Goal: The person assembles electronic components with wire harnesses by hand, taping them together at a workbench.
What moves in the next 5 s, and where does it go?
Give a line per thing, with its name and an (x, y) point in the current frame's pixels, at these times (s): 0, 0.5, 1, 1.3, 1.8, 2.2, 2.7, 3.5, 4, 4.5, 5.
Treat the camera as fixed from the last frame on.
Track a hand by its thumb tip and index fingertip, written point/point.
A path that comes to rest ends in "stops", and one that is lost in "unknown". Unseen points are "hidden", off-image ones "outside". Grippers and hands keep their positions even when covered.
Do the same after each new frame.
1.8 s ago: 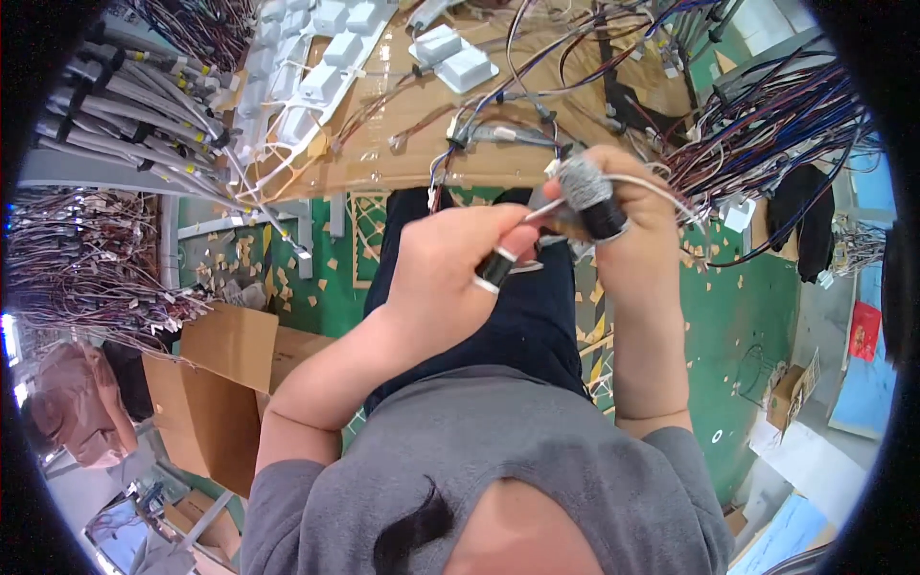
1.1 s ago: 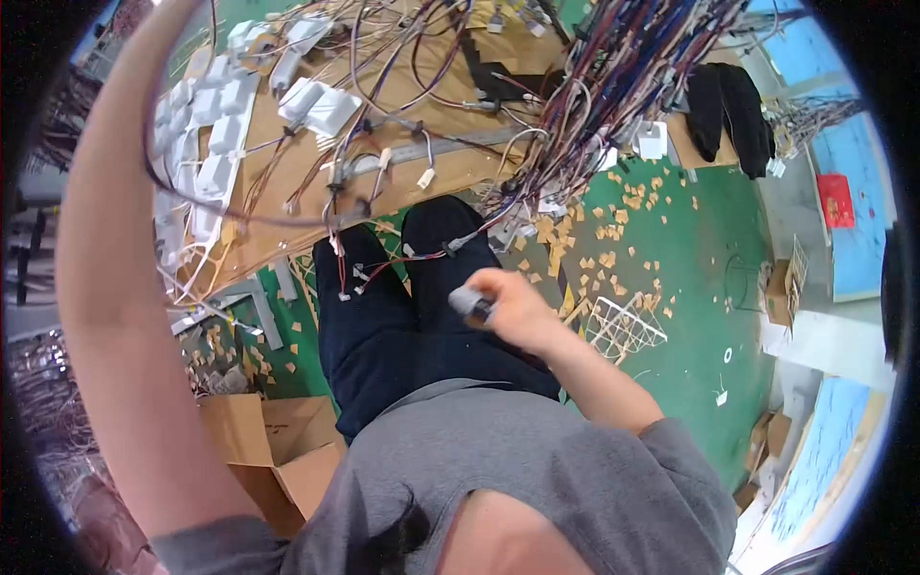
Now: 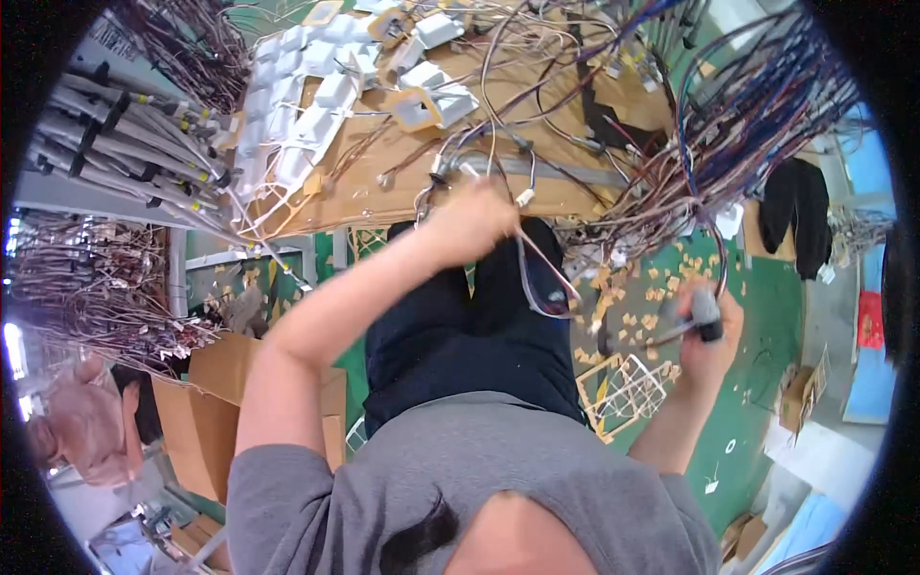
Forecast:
gray tape roll: (678, 309) (691, 346) hidden (769, 372) (525, 320) (583, 295) hidden hidden (455, 422) (452, 406) (449, 390)
wire harness with white housing: (546, 287) (729, 254) (497, 324) (436, 287) (420, 341) (438, 309) (476, 371) (476, 388) (511, 396) (499, 383) (500, 383)
left hand: (493, 224)/(502, 220) (300, 50)/(292, 26) (518, 286)/(523, 277) (436, 249)/(438, 268) (432, 291)/(448, 311) (422, 261)/(453, 266) (466, 300)/(480, 318) (465, 252)/(486, 295) (487, 370)/(508, 361) (496, 371)/(493, 353) (483, 365)/(477, 341)
right hand: (695, 296)/(683, 298) (724, 398)/(706, 386) unknown

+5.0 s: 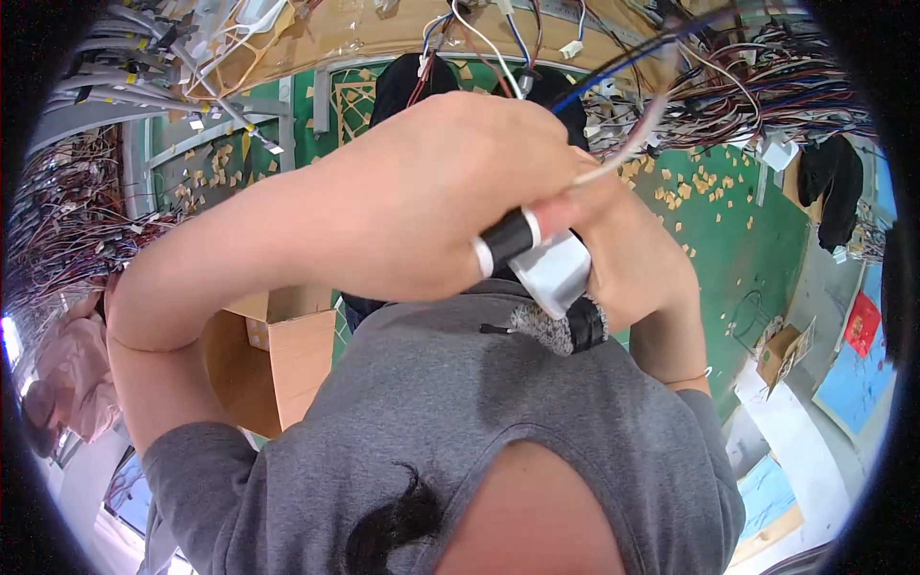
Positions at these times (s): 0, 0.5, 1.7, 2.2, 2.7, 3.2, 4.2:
gray tape roll: (471, 274) (469, 249) (457, 127) (450, 165) (443, 204) (437, 243) hidden
wire harness with white housing: (551, 273) (540, 261) (516, 204) (532, 235) (513, 293) (527, 263) (508, 304)
left hand: (534, 245)/(530, 207) (565, 191)/(543, 207) (510, 207)/(491, 174) (443, 151)/(464, 114) (529, 265)/(504, 240) (508, 324)/(533, 179) (497, 307)/(496, 249)
right hand: (542, 299)/(500, 221) (540, 326)/(481, 231) (462, 236)/(472, 165) (526, 185)/(454, 171) (488, 311)/(440, 269) (509, 324)/(460, 238) (514, 312)/(471, 270)

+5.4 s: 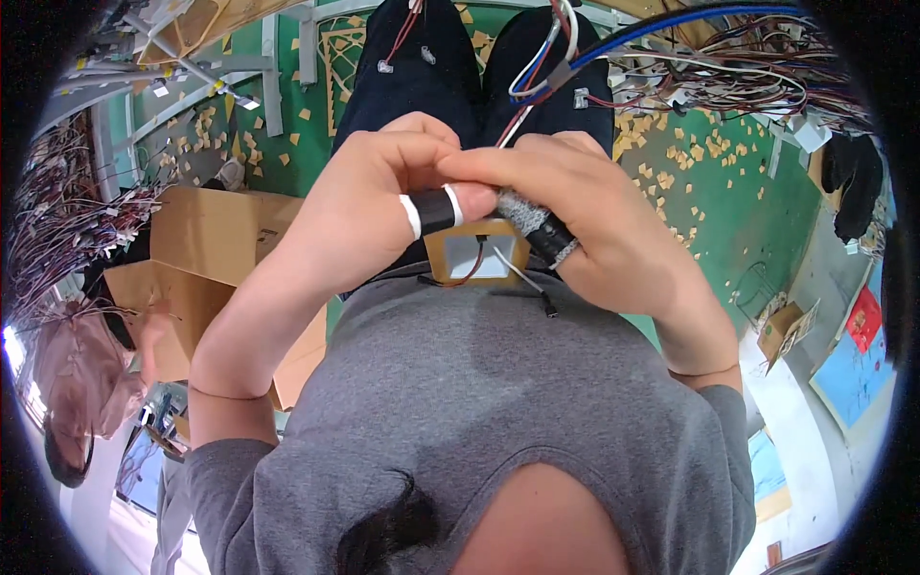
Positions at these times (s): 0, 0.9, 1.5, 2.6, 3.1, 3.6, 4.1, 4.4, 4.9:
gray tape roll: hidden hidden hidden (487, 145) (650, 153) (692, 284) (646, 224) (610, 186) (650, 212)
wire harness with white housing: (477, 250) (483, 241) (478, 250) (480, 206) (666, 270) (754, 356) (713, 300) (738, 268) (762, 278)
left hand: (489, 198)/(487, 188) (448, 216)/(444, 224) (449, 245)/(436, 239) (443, 165)/(437, 165) (602, 232)/(600, 186) (707, 337)/(767, 287) (679, 279)/(678, 227) (663, 287)/(670, 191) (644, 239)/(691, 166)
right hand: (555, 232)/(465, 168) (550, 219)/(520, 196) (555, 247)/(528, 230) (522, 162)/(504, 115) (615, 308)/(676, 196) (724, 373)/(765, 263) (684, 332)/(708, 213) (711, 289)/(698, 188) (765, 193)/(696, 191)

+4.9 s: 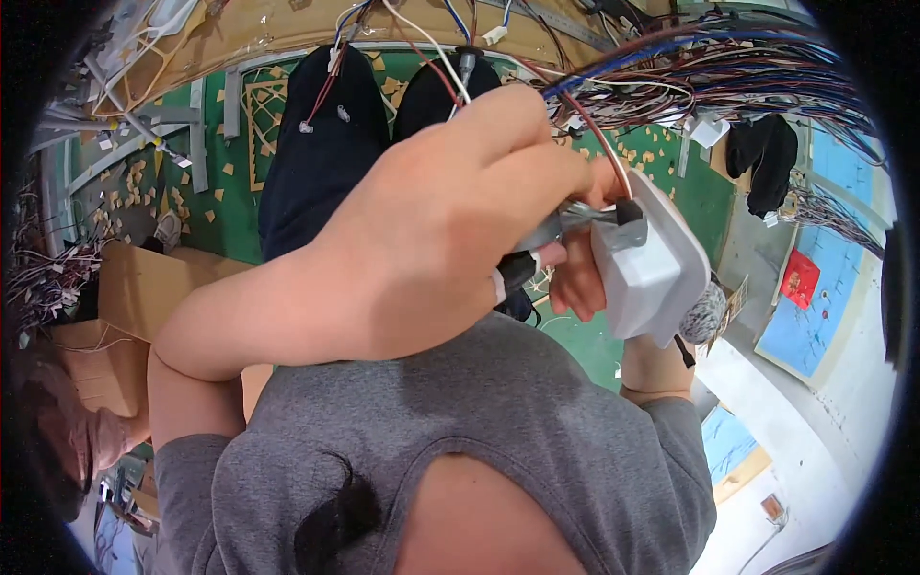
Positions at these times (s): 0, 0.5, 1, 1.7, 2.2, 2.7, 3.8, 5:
gray tape roll: (535, 233) (511, 233) (477, 259) (452, 263) (500, 284) hidden (428, 244) (478, 213)
wire harness with white housing: (647, 266) (646, 274) (586, 277) (572, 274) (588, 272) (503, 240) (510, 178) (547, 300)
left hand: (535, 256)/(565, 189) (550, 261)/(539, 233) (536, 307)/(523, 249) (503, 281)/(493, 255) (493, 308)/(505, 265) (448, 257)/(461, 245) (455, 219)/(458, 197) (490, 291)/(527, 227)
right hand: (639, 196)/(576, 208) (624, 201)/(577, 227) (566, 324)/(555, 226) (520, 324)/(564, 215) (521, 293)/(623, 207) (525, 290)/(526, 193) (522, 205)/(532, 160) (555, 288)/(476, 246)

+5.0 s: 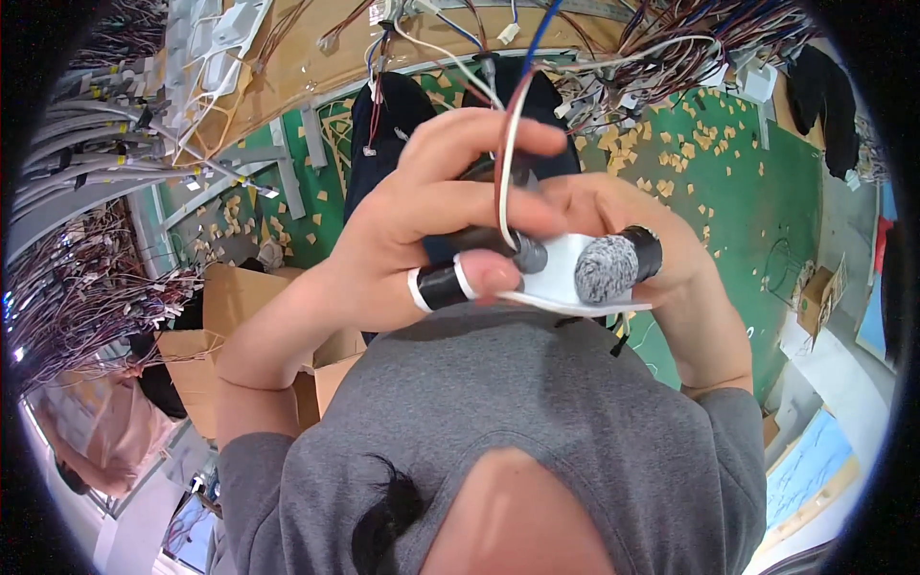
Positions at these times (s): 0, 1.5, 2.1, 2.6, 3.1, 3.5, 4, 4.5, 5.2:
gray tape roll: (489, 201) (495, 186) (515, 133) (500, 174) (536, 164) (518, 163) (464, 175) (545, 165) hidden
wire harness with white housing: (568, 277) (568, 267) (553, 232) (574, 267) (534, 256) (546, 252) (560, 246) (535, 253) (419, 251)
left hand: (513, 273)/(540, 206) (523, 244)/(539, 156) (474, 187)/(483, 155) (513, 221)/(553, 128) (428, 191)/(475, 169) (490, 193)/(528, 97) (360, 169)/(459, 113) (524, 191)/(500, 154) (452, 169)/(452, 155)
right hand: (560, 261)/(500, 233) (561, 270)/(511, 199) (533, 206)/(514, 161) (591, 234)/(503, 212) (506, 210)/(505, 171) (532, 219)/(478, 191) (551, 182)/(509, 180) (500, 228)/(497, 172) (487, 201)/(474, 152)

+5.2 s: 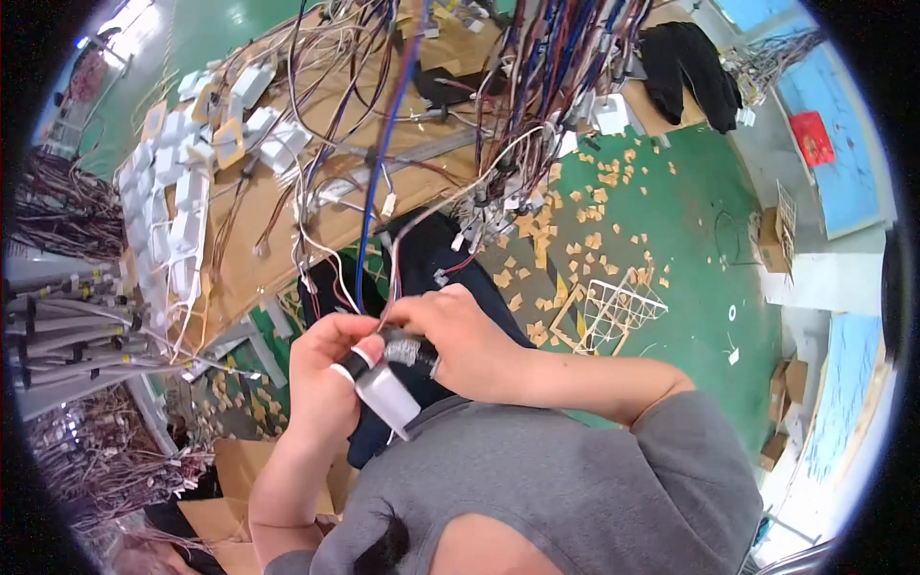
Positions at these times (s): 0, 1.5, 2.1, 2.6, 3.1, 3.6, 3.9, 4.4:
gray tape roll: hidden hidden (444, 180) (432, 199) (420, 219) (409, 237) (445, 177) (485, 214)
wire harness with white housing: (387, 395) (447, 267) (310, 255) (294, 199) (281, 140) stops
wire harness with white housing: hidden hidden hidden hidden (501, 99) (329, 292) (403, 259) (442, 276)
left hand: (379, 336)/(376, 325) (462, 186)/(417, 137) (383, 253)/(381, 248) unknown
right hand: (415, 349)/(391, 317) (577, 140)/(577, 114) (420, 175)/(408, 162) (545, 238)/(534, 220) (522, 93)/(540, 76) (415, 262)/(403, 225) (442, 193)/(432, 162) (478, 205)/(469, 211)

